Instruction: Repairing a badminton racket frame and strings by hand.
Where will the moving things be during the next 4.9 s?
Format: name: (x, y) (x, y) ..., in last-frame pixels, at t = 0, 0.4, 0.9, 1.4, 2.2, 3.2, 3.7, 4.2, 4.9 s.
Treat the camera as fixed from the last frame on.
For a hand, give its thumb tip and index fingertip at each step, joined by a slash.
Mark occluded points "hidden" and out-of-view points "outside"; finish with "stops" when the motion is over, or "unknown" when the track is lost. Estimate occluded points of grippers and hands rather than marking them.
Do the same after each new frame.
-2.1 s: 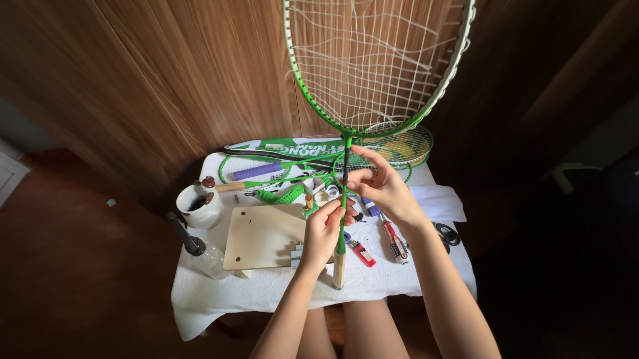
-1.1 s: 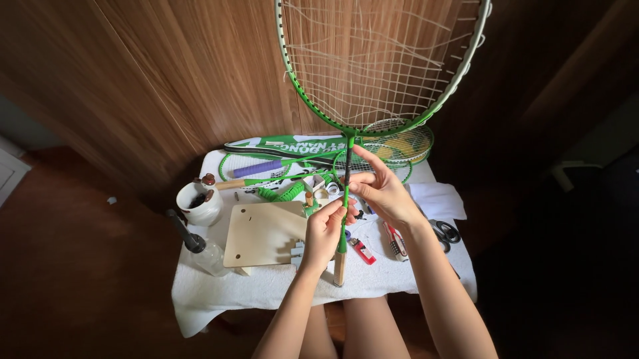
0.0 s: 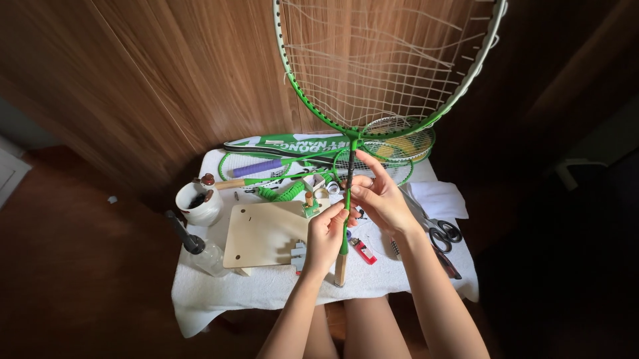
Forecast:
green and white badminton racket with broken strings: (354, 134) (354, 134) (352, 134) (345, 130) (334, 131) (316, 153) (277, 161) (281, 164) (306, 166)
left hand: (345, 209)/(354, 204) (347, 210)/(353, 205) (346, 210)/(350, 204) (339, 209)/(340, 205) (335, 196)/(330, 179) (327, 203)/(322, 198) (306, 215)/(307, 209) (308, 217)/(310, 213) (324, 228)/(334, 223)
right hand: (357, 189)/(358, 155) (355, 189)/(355, 158) (354, 188)/(358, 153) (341, 205)/(346, 168) (334, 206)/(348, 180) (369, 212)/(359, 206) (397, 224)/(392, 223) (365, 210)/(377, 215) (365, 211)/(364, 204)

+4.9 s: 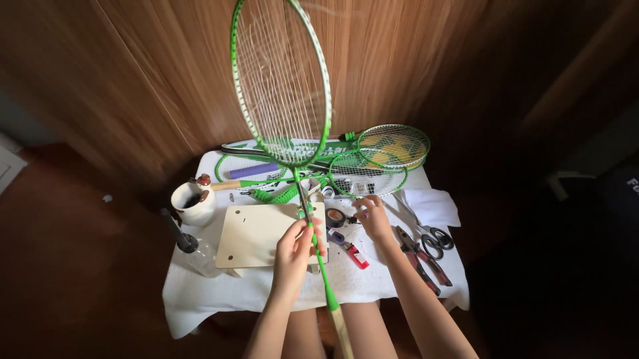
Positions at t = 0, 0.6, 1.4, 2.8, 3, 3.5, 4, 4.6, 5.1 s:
green and white badminton racket with broken strings: (296, 168) (319, 166) (314, 198) (311, 201) (318, 199) (315, 200) (315, 204) (317, 210) (323, 202)
left hand: (311, 229)/(321, 225) (330, 231)/(339, 210) (316, 228)/(328, 213) (319, 228)/(318, 214) (320, 226)/(325, 216) (320, 224)/(325, 214) (316, 226)/(332, 214) (311, 229)/(326, 216) (314, 229)/(332, 223)
right hand: (356, 214)/(354, 207) (356, 316)/(341, 304) (359, 336)/(354, 318) (363, 327)/(362, 306) (360, 334)/(357, 315) (365, 324)/(366, 300) (378, 318)/(382, 294) (376, 324)/(375, 301) (375, 342)/(358, 338)

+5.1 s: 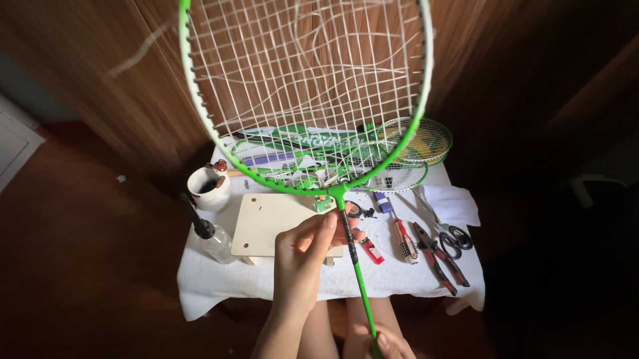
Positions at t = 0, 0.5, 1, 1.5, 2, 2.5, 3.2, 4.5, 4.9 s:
green and white badminton racket with broken strings: (337, 191) (343, 186) (345, 189) (350, 155) (364, 129) (363, 119) (361, 124) (361, 128) (358, 131)
left hand: (332, 219)/(350, 214) (347, 232)/(356, 209) (352, 239)/(363, 213) (359, 219)/(369, 221) (351, 181)/(363, 173) (353, 174)/(365, 165) (353, 177)/(355, 167) (349, 183)/(360, 169) (350, 181)/(358, 175)
right hand: (383, 333)/(365, 328) (384, 336)/(362, 329) (379, 328)/(371, 311) (391, 215)/(381, 206) (371, 163)/(360, 164) (372, 152)/(362, 151) (371, 156)/(360, 159) (366, 158)/(359, 159) (363, 159)/(357, 164)

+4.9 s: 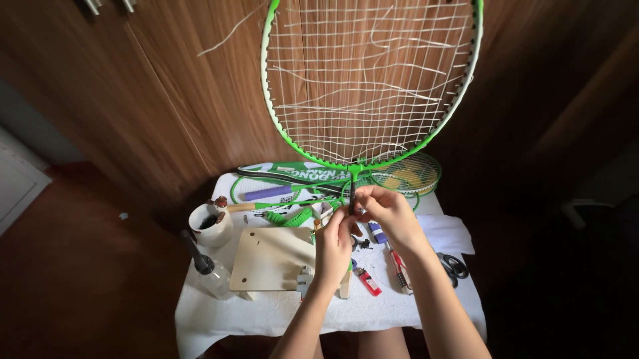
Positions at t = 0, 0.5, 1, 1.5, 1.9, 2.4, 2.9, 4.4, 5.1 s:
green and white badminton racket with broken strings: (354, 170) (356, 167) (361, 169) (354, 166) (358, 168) (366, 167) (355, 172) (358, 154) (364, 154)
left hand: (349, 217)/(357, 210) (351, 215)/(357, 206) (354, 216)/(358, 214) (351, 217)/(353, 211) (351, 217)/(353, 216) (356, 211)/(370, 212) (353, 207)/(359, 202) (350, 198)/(361, 196) (356, 200)/(364, 199)
right hand: (360, 196)/(355, 200) (363, 197)/(355, 196) (364, 194)/(358, 198) (364, 197)/(354, 197) (363, 198)/(358, 198) (369, 193)/(364, 200) (373, 192)/(355, 192) (367, 188)/(351, 191) (365, 187)/(362, 185)

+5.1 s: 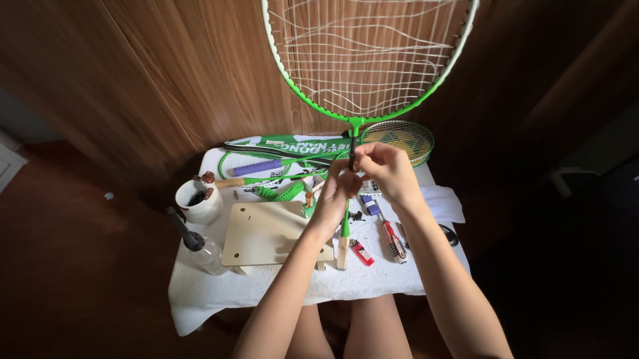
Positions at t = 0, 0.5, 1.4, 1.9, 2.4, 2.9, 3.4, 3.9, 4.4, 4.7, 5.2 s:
green and white badminton racket with broken strings: (355, 122) (350, 127) (325, 112) (336, 133) (332, 150) (357, 140) (353, 128) stops
left hand: (348, 170)/(357, 168) (341, 170)/(356, 171) (327, 166)/(339, 174) (326, 187)/(340, 192) (332, 203)/(337, 203) (345, 197)/(353, 199) (347, 176)/(349, 171) (342, 170)/(356, 168) (342, 173)/(354, 171) (342, 171)/(357, 178) (342, 172)/(355, 181)
right hand: (357, 156)/(354, 155) (359, 155)/(346, 158) (341, 148)/(329, 153) (345, 171)/(336, 171) (332, 189)/(329, 182) (356, 178)/(346, 183) (360, 160)/(353, 160) (365, 158)/(350, 157) (357, 162)/(350, 160) (361, 161)/(352, 162) (361, 163)/(353, 164)

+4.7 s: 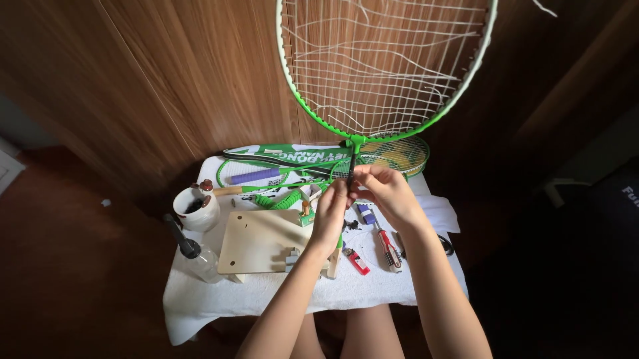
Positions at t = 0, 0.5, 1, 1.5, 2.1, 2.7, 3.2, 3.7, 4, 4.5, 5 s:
left hand: (341, 183)/(356, 190) (341, 183)/(354, 192) (345, 183)/(357, 179) (346, 187)/(359, 179) (349, 189)/(354, 188) (341, 183)/(356, 190) (345, 187)/(355, 191) (348, 189)/(356, 188) (346, 189)/(354, 190) (343, 186)/(358, 195) (356, 188)/(364, 191)

